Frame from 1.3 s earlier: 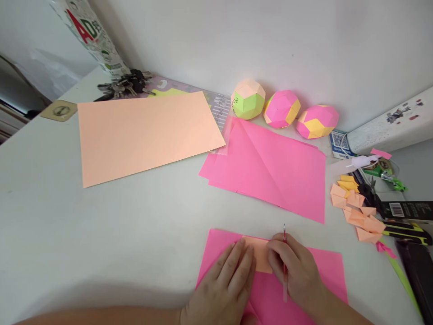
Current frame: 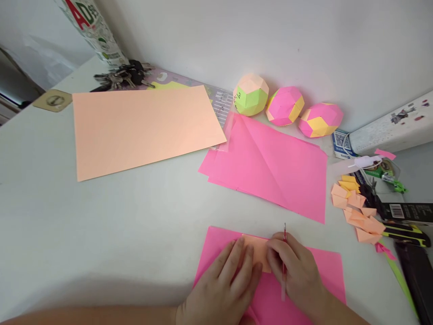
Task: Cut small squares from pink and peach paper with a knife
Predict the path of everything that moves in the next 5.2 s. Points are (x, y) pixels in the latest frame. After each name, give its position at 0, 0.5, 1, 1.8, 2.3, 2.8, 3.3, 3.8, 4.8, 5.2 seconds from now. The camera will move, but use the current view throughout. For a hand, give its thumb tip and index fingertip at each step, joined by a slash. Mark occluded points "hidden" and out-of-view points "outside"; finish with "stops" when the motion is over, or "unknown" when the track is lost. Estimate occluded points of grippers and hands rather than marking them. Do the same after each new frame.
thin red pen refill: (284, 262) (289, 257) (294, 255) stops
left hand: (260, 309)/(259, 261) (260, 319)/(263, 267) (258, 318)/(272, 263) (261, 322)/(272, 263) (260, 324)/(271, 263) outside/(271, 263) outside/(273, 264) stops
right hand: (275, 248)/(267, 262) (276, 244)/(271, 248) (277, 243)/(275, 248) (275, 242)/(275, 249) (275, 244)/(274, 250) (276, 243)/(275, 250) (276, 244)/(277, 252) (277, 244)/(272, 249) stops

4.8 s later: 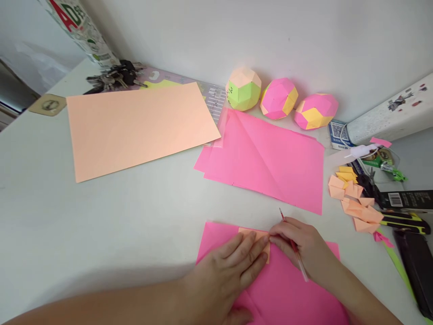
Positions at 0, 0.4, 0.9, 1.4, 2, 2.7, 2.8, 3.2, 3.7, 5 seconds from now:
small peach paper rectangle: (254, 246) (254, 246) (254, 246) (254, 246) (254, 246) (254, 246) (253, 246) (254, 247) (253, 247) (253, 288)
large pink paper sheet: (268, 282) (268, 282) (268, 282) (268, 282) (268, 282) (268, 282) (268, 282) (268, 282) (268, 282) (281, 314)
thin red pen refill: (294, 245) (293, 245) (294, 245) (309, 243) (306, 258) (305, 259) (305, 259) (305, 259) (305, 258) (337, 243)
right hand: (274, 235)/(269, 243) (274, 235)/(270, 243) (273, 234)/(270, 241) (294, 224)/(282, 232) (281, 238)/(283, 249) (281, 237)/(289, 251) (280, 237)/(289, 251) (279, 237)/(289, 251) (280, 237)/(290, 252) (330, 229)/(310, 229)

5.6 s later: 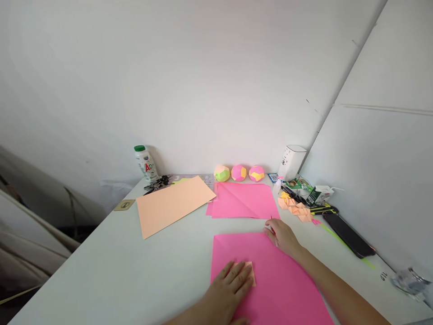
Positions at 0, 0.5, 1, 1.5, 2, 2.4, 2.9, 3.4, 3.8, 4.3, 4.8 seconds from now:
small peach paper rectangle: (246, 274) (244, 271) (233, 250) (234, 257) (225, 259) (221, 262) (214, 276) stops
large pink paper sheet: (265, 274) (263, 269) (254, 247) (253, 245) (250, 243) stops
thin red pen refill: (275, 232) (270, 233) (262, 217) (246, 261) (242, 267) (237, 277) (231, 285) stops
left hand: (250, 324)/(257, 277) (249, 320)/(256, 273) (231, 268)/(240, 249) (230, 265)/(240, 264) (213, 270)/(220, 258) (214, 270)/(218, 249) (210, 273)/(217, 253) (209, 271)/(216, 250) stops
right hand: (266, 227)/(265, 228) (261, 228)/(261, 228) (255, 210)/(257, 217) (236, 252)/(232, 253) (234, 260)/(232, 264) (229, 276)/(221, 271) (226, 289)/(214, 282) (233, 283)/(213, 285) (232, 286)/(215, 289) (226, 291)/(214, 290) (225, 291)/(213, 286)

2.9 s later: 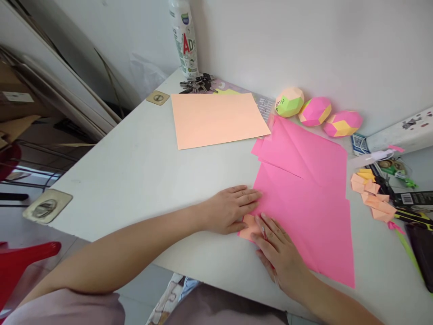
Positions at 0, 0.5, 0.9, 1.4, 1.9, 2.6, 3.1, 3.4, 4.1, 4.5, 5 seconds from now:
left hand: (249, 225)/(259, 207) (248, 222)/(260, 204) (249, 221)/(260, 202) (250, 224)/(259, 202) (250, 223)/(260, 203) (249, 222)/(260, 203) (245, 229)/(258, 206) (244, 227)/(248, 215) (243, 230)/(247, 217) stops

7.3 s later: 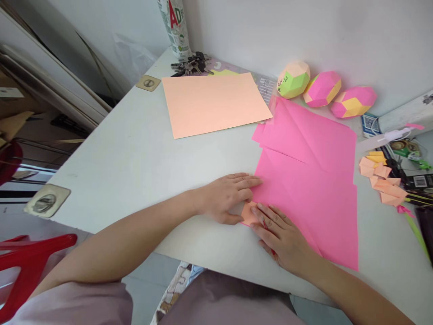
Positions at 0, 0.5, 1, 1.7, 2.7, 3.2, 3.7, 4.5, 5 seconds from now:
small peach paper rectangle: (252, 215) (252, 215) (252, 215) (252, 215) (261, 220) stops
thin red pen refill: (269, 238) (269, 238) (269, 239) (269, 239) (288, 242) (304, 266) (296, 261) stops
left hand: (244, 219)/(248, 206) (245, 219)/(249, 205) (245, 219)/(250, 205) (246, 219)/(249, 205) (248, 224)/(254, 232) (248, 228)/(264, 236) stops
right hand: (261, 236)/(249, 224) (260, 235)/(249, 223) (261, 235)/(249, 224) (261, 235)/(249, 224) (282, 234)/(272, 236) (286, 245)/(280, 248) (280, 245)/(280, 251) (281, 244)/(281, 252) (281, 245)/(282, 254)

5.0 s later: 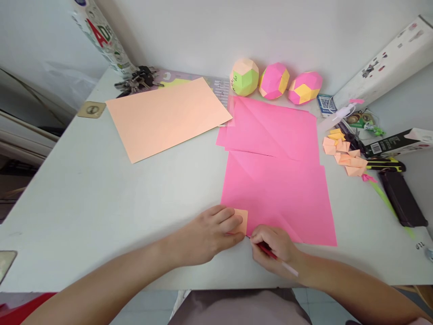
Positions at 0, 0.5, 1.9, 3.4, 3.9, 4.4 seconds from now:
small peach paper rectangle: (237, 221) (237, 222) (246, 222) (262, 219) stops
thin red pen refill: (273, 255) (286, 225) (281, 213) (287, 223) stops
left hand: (226, 234)/(242, 236) (228, 221)/(236, 229) (247, 221)/(235, 219) (248, 213)/(256, 202) (250, 212)/(257, 216) (249, 214)/(254, 223)
right hand: (259, 243)/(259, 252) (265, 219)/(269, 224) (274, 210)/(269, 203) (274, 214)/(267, 212) stops

